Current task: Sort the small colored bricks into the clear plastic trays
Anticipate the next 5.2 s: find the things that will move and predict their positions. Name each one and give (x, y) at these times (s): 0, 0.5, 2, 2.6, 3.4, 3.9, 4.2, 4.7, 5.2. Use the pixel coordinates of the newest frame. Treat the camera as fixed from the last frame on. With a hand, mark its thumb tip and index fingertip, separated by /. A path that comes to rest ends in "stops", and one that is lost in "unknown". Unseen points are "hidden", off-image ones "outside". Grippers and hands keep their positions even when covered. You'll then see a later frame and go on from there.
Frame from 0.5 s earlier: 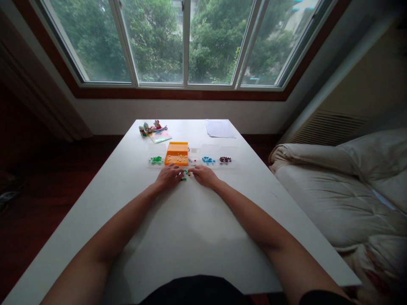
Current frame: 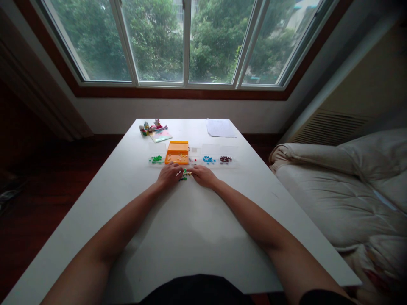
right hand: (193, 174)/(186, 171) (192, 175)/(185, 174) (200, 167)/(195, 166) stops

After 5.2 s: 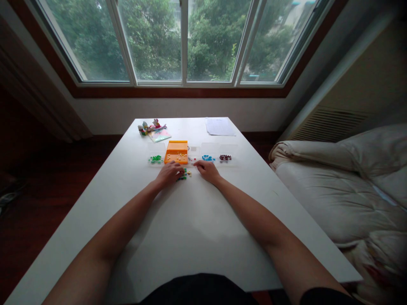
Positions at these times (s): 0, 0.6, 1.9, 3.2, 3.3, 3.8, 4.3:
small yellow bricks: hidden (181, 170) (172, 153) hidden hidden hidden hidden
left hand: (184, 173)/(184, 174) (183, 173)/(183, 174) (171, 153)/(173, 153) (181, 160)/(183, 161) (182, 161)/(184, 161) (193, 172)/(197, 170) (192, 172)/(195, 172)

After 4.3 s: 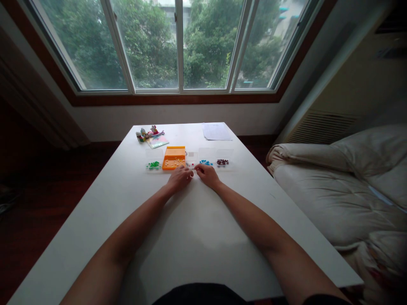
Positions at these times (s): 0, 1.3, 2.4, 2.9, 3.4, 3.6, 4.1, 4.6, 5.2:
left hand: (190, 178)/(193, 178) (168, 162)/(170, 161) (179, 173)/(187, 172) (178, 174)/(189, 173) (185, 177)/(190, 177) (186, 178)/(190, 177) (188, 179)/(191, 177) (187, 179)/(191, 177) (184, 177)/(190, 177)

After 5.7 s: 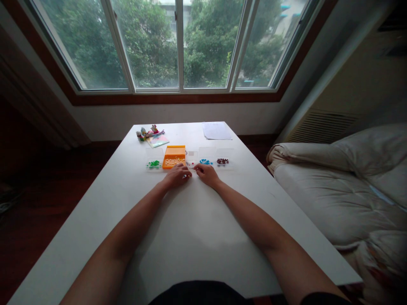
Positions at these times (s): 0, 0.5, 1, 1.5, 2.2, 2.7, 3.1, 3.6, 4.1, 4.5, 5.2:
small yellow brick: hidden hidden hidden hidden hidden (191, 173) (189, 169) (169, 159) hidden hidden hidden
left hand: (188, 177)/(192, 178) (189, 176)/(190, 178) (189, 176)/(190, 178) (191, 177)/(193, 179) (192, 177)/(192, 179) (191, 175)/(191, 177) (190, 170)/(190, 172) (170, 159)/(170, 159) (167, 159)/(168, 159) (182, 168)/(184, 168) (184, 174)/(188, 173)

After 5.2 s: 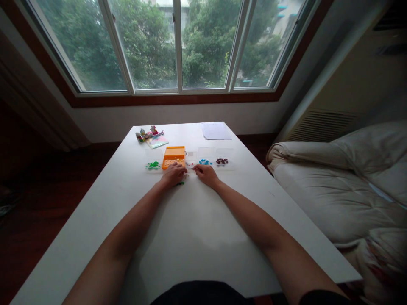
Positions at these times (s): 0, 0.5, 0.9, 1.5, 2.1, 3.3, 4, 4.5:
small yellow brick: hidden hidden hidden hidden hidden hidden (188, 173) (176, 159)
left hand: (183, 174)/(187, 174) (186, 175)/(190, 175) (186, 178)/(190, 177) (187, 176)/(188, 177) (185, 175)/(187, 176) (187, 176)/(189, 177) (187, 175)/(189, 177) (176, 160)/(178, 161)

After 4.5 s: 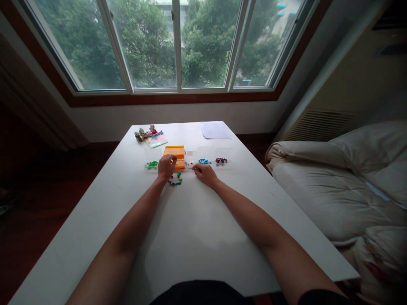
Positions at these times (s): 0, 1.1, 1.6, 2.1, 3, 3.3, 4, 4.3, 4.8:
small green bricks: hidden hidden hidden hidden (178, 176) (177, 176) (178, 175) (177, 174) (154, 159)
left hand: (176, 159)/(178, 160) (178, 172)/(180, 172) (176, 172)/(180, 172) (177, 173)/(178, 174) (177, 173)/(177, 174) (175, 173)/(176, 174) (175, 175)/(177, 176) (175, 174)/(177, 173) (154, 160)/(154, 159)

